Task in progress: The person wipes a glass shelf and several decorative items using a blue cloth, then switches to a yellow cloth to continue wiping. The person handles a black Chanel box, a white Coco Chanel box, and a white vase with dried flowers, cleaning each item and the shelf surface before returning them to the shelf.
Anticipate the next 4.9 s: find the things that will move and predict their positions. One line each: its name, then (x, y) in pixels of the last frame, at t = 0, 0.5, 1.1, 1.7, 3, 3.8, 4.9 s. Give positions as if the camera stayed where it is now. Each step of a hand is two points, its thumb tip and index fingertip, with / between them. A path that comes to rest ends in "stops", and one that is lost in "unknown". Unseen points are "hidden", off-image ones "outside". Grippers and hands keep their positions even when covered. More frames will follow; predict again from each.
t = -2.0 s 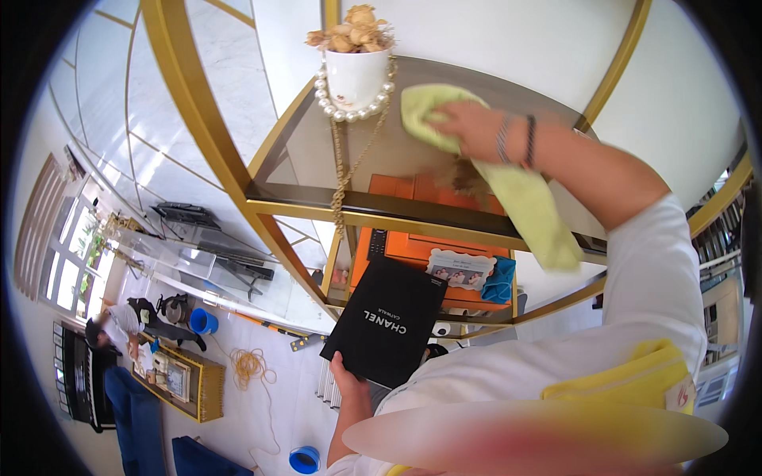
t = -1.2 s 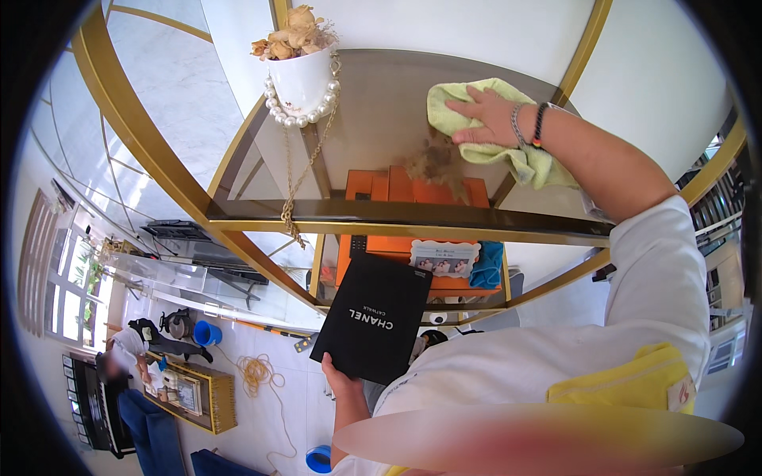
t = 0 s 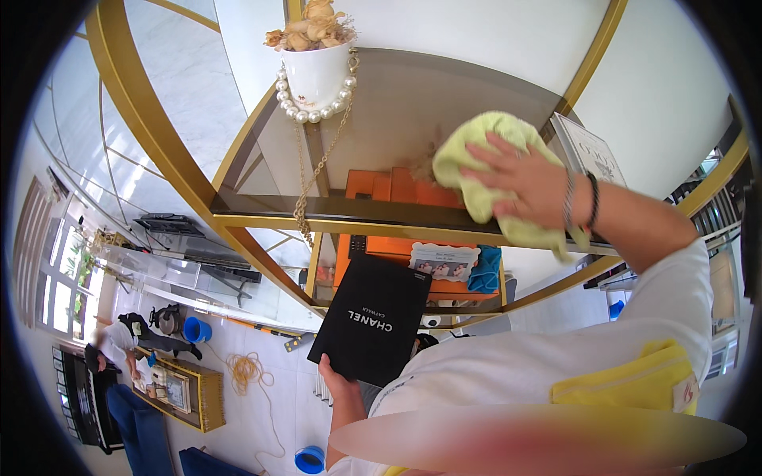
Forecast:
yellow cleaning cloth: (494, 176) (441, 79) (443, 152) (448, 82) (369, 363) (379, 288) (332, 290)
left hand: (325, 354)/(332, 343) (324, 357)/(333, 347) (323, 354)/(332, 343) (324, 356)/(331, 345) (324, 349)/(334, 339) (326, 350)/(334, 341) (305, 366)/(325, 344)
right hand: (489, 211)/(466, 173) (412, 80)/(402, 63) (426, 192)/(397, 155) (425, 86)/(417, 71) (392, 373)/(377, 372) (382, 289)/(372, 288) (336, 297)/(330, 292)

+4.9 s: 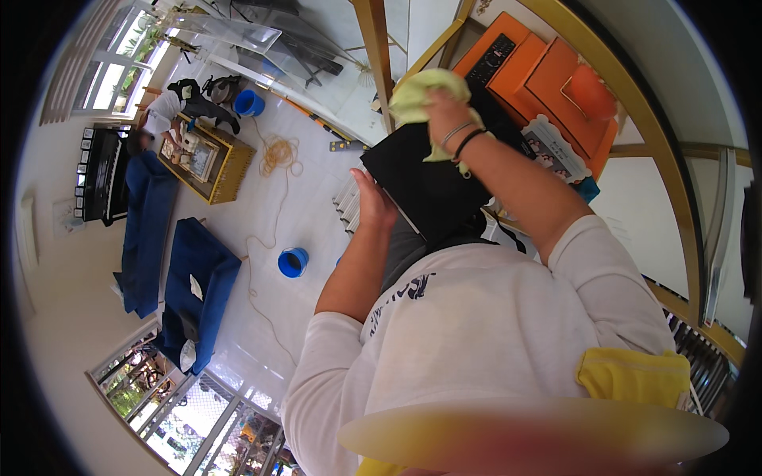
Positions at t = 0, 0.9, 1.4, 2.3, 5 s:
yellow cleaning cloth: (426, 105) (453, 229) (449, 215) (529, 226) hidden
left hand: (351, 167)/(384, 156) (355, 166)/(383, 152) (364, 165)/(385, 152) (377, 166)/(387, 156) unknown
right hand: (427, 114)/(423, 106) (478, 235)/(464, 235) (471, 235)/(460, 230) (529, 209)/(526, 201) (474, 254)/(416, 232)

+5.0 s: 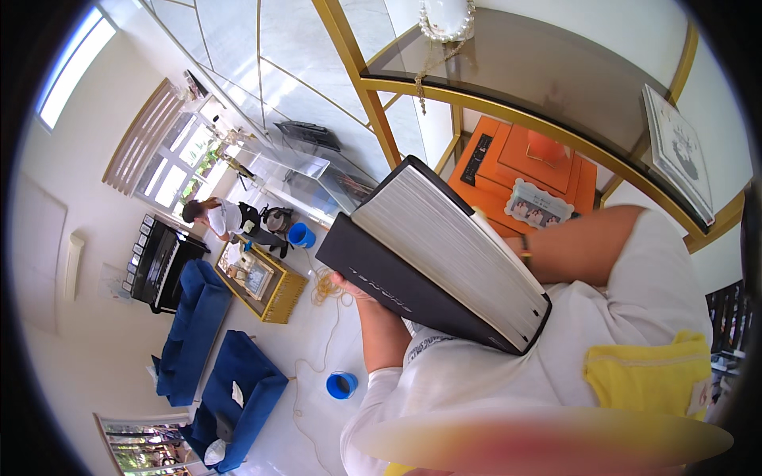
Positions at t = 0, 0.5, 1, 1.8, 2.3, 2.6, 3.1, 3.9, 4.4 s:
yellow cleaning cloth: hidden (473, 249) (561, 251) (645, 269) (574, 322) (543, 304) (649, 312) (597, 304) (493, 387)
black Chanel book-style box: hidden hidden (417, 233) (540, 167) (494, 206) (467, 203) (460, 223) (458, 223) (467, 216)
right hand: (450, 232)/(415, 232) (467, 232)/(438, 236) (549, 295)/(545, 178) (655, 244)/(650, 168) (579, 307)/(593, 254) (541, 294)/(554, 250) (637, 305)/(654, 288) (608, 307)/(598, 267) (509, 364)/(512, 348)

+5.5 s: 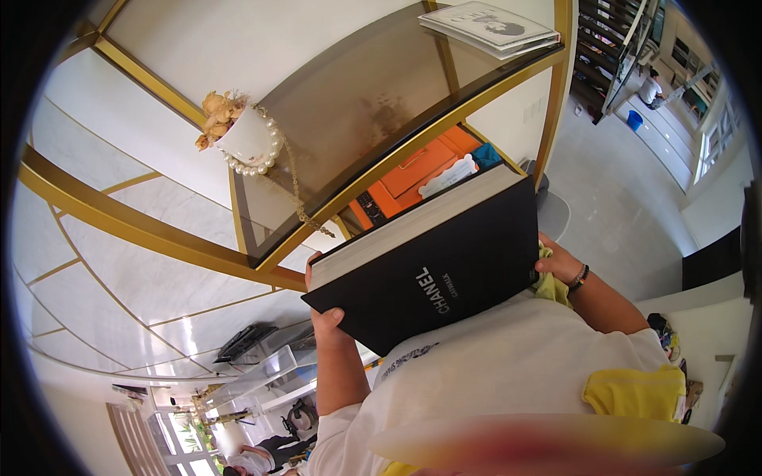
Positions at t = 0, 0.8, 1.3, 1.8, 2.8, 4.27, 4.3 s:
yellow cleaning cloth: (549, 283) (596, 199) (558, 137) (548, 132) (583, 136) (312, 195) (322, 200)
black Chanel book-style box: (431, 262) (415, 122) (402, 98) (397, 91) (326, 123) (396, 89) (396, 91)
left hand: (343, 310)/(324, 251) (247, 122)/(272, 109) (274, 98)/(302, 98) (276, 92)/(296, 96) (319, 134)/(250, 86) (288, 138)/(280, 121) (287, 150)/(279, 128)
right hand: (534, 267)/(517, 231) (591, 105)/(551, 96) (543, 72)/(522, 61) (530, 71)/(518, 57) (568, 85)/(565, 64) (488, 100)/(461, 90) (487, 99)/(461, 88)

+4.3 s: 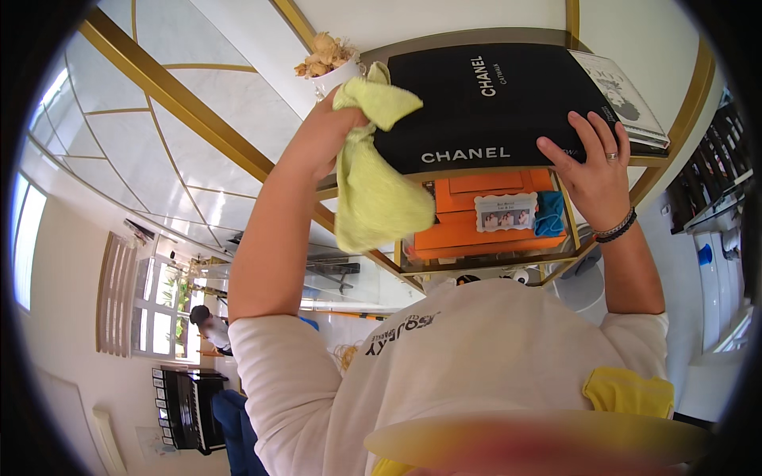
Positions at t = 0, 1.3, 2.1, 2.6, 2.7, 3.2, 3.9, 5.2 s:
yellow cleaning cloth: (376, 167) (547, 155) (397, 225) (356, 218) (354, 217) (351, 216) (358, 217) (323, 247)
black Chanel book-style box: (488, 107) (489, 99) (489, 100) (472, 87) (471, 81) (459, 59) (455, 55) (461, 52)
white Coco book-style box: (621, 100) (621, 100) (621, 100) (621, 100) (621, 100) (621, 100) (621, 100) (609, 90)
left hand: (366, 113)/(371, 88) (565, 213)/(583, 200) (383, 223)/(365, 206) (345, 200)/(336, 186) (344, 200)/(337, 186) (342, 198)/(335, 185) (329, 186)/(327, 178) (296, 225)/(314, 211)
right hand: (566, 159)/(543, 138) (686, 192)/(707, 171) (532, 163)/(498, 145) (528, 128)/(493, 72) (527, 119)/(490, 68) (507, 84)/(476, 43) (490, 85)/(464, 45) (636, 126)/(642, 101)

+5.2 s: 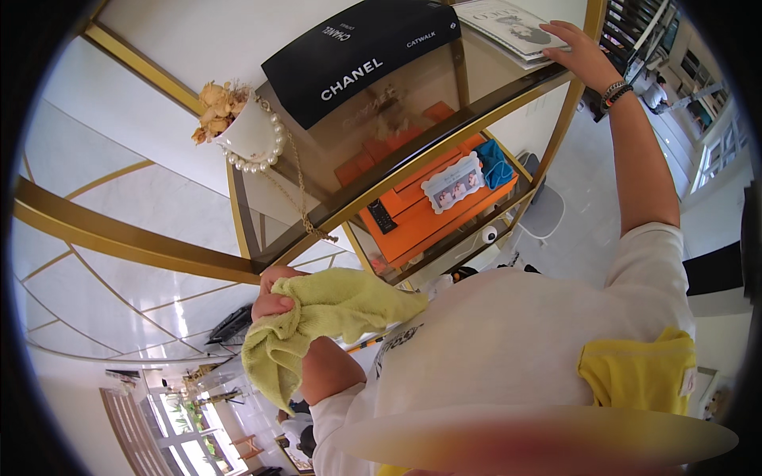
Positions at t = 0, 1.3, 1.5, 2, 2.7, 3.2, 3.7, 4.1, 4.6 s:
yellow cleaning cloth: (321, 319) (340, 315) (341, 307) (592, 175) (559, 108) (550, 112) (560, 114) (645, 132) (538, 266)
white Coco book-style box: (510, 27) (510, 29) (513, 30) (542, 29) (538, 28) (526, 17) (528, 20) (552, 47) (533, 252)
left hand: (281, 311)/(291, 286) (319, 316)/(311, 288) (318, 300)/(314, 278) (574, 191)/(569, 111) (512, 11)/(477, 36) outside/(440, 19) (499, 22)/(490, 26) (551, 102)/(513, 68) (558, 333)/(512, 300)
right hand: (547, 49)/(543, 24) (540, 91)/(534, 41) (558, 61)/(558, 35) (580, 163)/(563, 115) (573, 96)/(571, 79) (559, 93)/(561, 81) (566, 96)/(571, 85) (612, 105)/(604, 77) (497, 187)/(482, 141)

